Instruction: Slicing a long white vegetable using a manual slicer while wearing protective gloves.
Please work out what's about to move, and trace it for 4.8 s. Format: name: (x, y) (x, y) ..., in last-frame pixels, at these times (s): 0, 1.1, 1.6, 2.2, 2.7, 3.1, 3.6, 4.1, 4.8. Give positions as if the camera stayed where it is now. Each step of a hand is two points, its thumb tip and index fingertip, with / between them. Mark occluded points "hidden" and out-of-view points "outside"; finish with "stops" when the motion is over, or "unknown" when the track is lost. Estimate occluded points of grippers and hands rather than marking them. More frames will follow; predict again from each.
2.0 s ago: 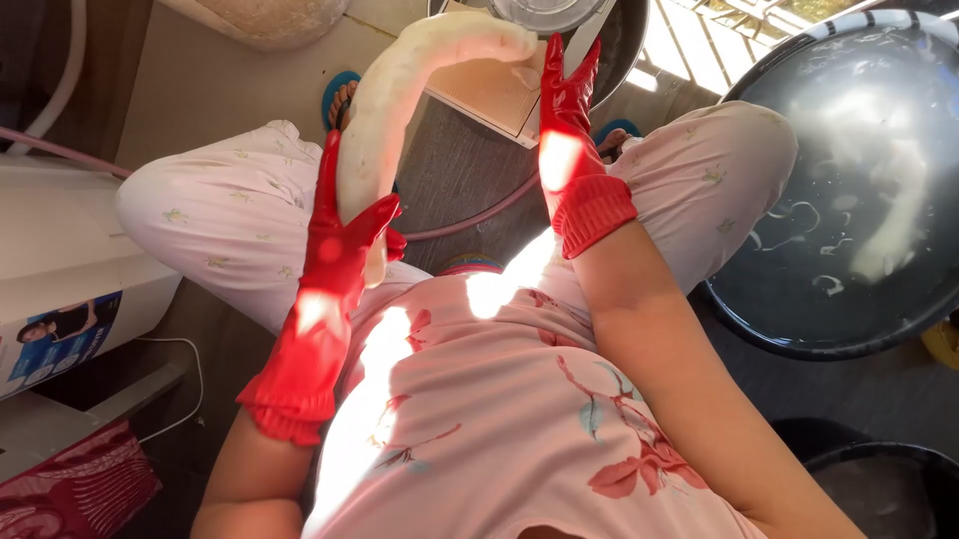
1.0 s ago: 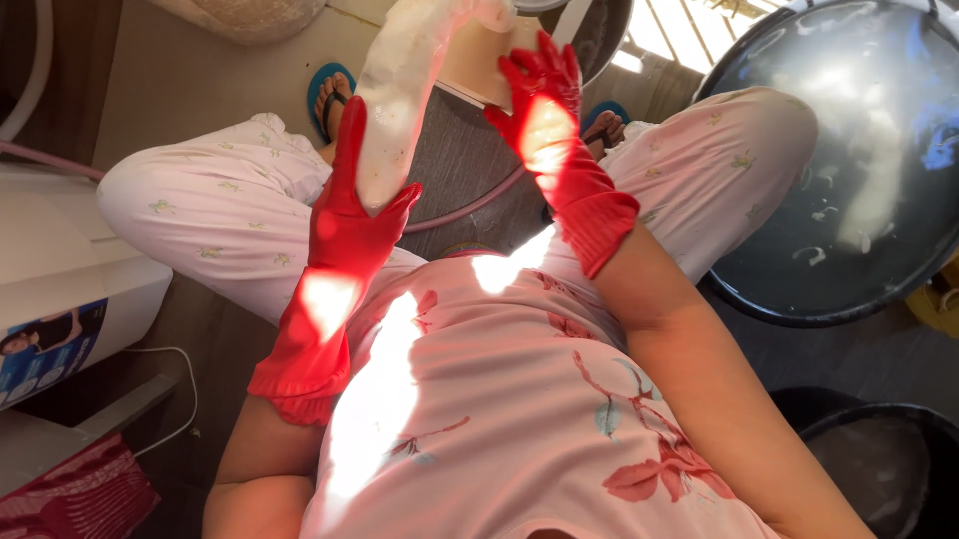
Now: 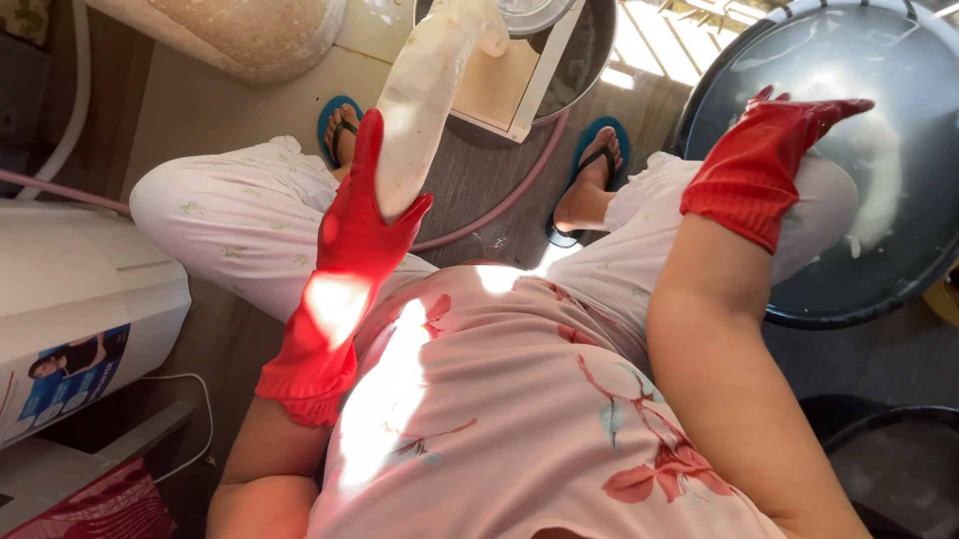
long white peeled vegetable: (424, 87) (440, 138) (446, 135) (464, 90) (468, 81) (456, 97) (461, 107) (463, 91) (444, 135)
left hand: (423, 208)/(372, 122) (431, 255)/(396, 189) (438, 256)/(407, 189) (450, 215)/(418, 147) (454, 208)/(423, 135) (448, 222)/(415, 154) (448, 225)/(416, 158) (450, 216)/(418, 145) (436, 252)/(402, 188)
right hand: (749, 154)/(776, 89) (521, 43)/(600, 33) (523, 43)/(605, 20) (520, 42)/(601, 17) (518, 39)/(598, 15) (520, 41)/(594, 15) stops

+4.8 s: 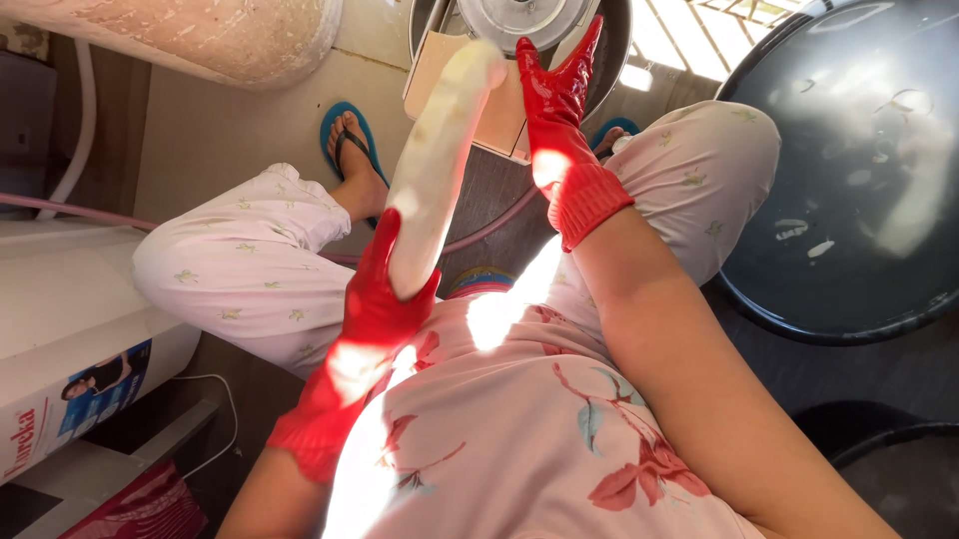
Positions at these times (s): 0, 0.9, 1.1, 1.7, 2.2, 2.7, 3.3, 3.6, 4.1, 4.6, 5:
long white peeled vegetable: (437, 156) (446, 144) (451, 134) (459, 99) (460, 99) (459, 103) (443, 153) (465, 90) (462, 90) (461, 92) (452, 104)
left hand: (433, 274)/(394, 213) (444, 261)/(405, 195) (444, 257)/(406, 196) (454, 221)/(417, 155) (456, 223)/(417, 152) (455, 224)/(418, 153) (440, 267)/(403, 203) (456, 220)/(421, 150) (455, 218)/(418, 143) (457, 215)/(419, 140) (454, 227)/(411, 156)

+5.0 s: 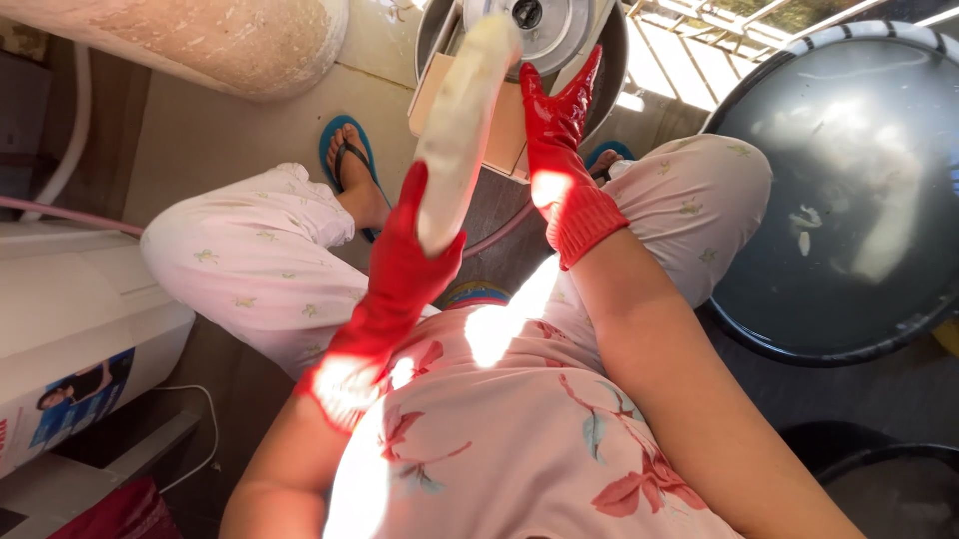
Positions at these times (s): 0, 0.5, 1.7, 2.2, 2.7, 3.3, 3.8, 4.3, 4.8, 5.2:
long white peeled vegetable: (458, 126) (465, 122) (448, 182) (449, 183) (447, 182) (465, 138) (471, 133) (467, 136) (470, 124) (474, 128)
left hand: (453, 243)/(417, 174) (462, 245)/(424, 172) (441, 294)/(409, 223) (443, 290)/(411, 221) (444, 287)/(410, 220) (458, 248)/(424, 181) (462, 246)/(427, 176) (461, 249)/(426, 175) (465, 238)/(430, 163) (473, 236)/(432, 160)

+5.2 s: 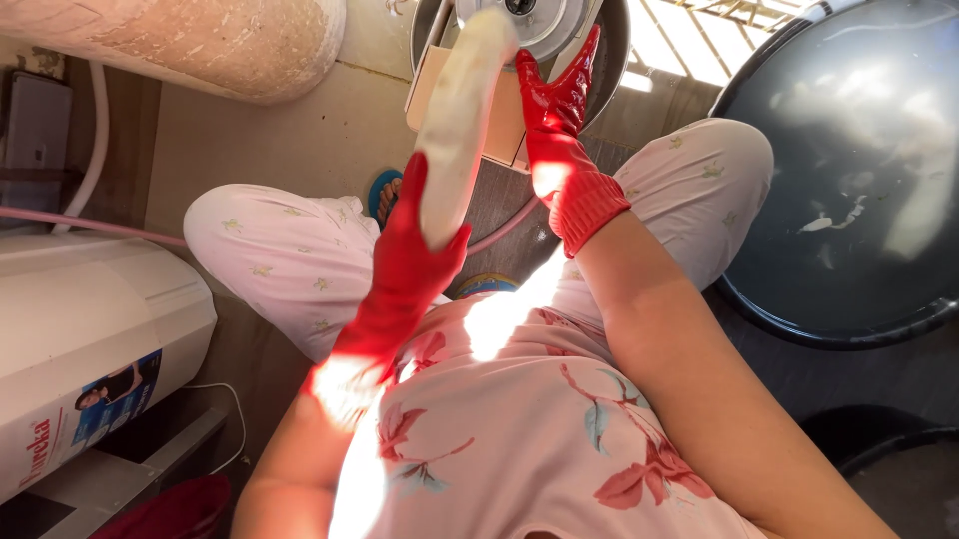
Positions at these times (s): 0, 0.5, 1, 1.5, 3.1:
long white peeled vegetable: (460, 118) (453, 113) (460, 103) (460, 90) (445, 141)
left hand: (467, 227)/(420, 152) (462, 220)/(413, 147) (470, 219)/(422, 145) (472, 211)/(424, 135) (455, 245)/(407, 164)
right hand: (522, 39)/(592, 22) (515, 57)/(589, 30) unknown

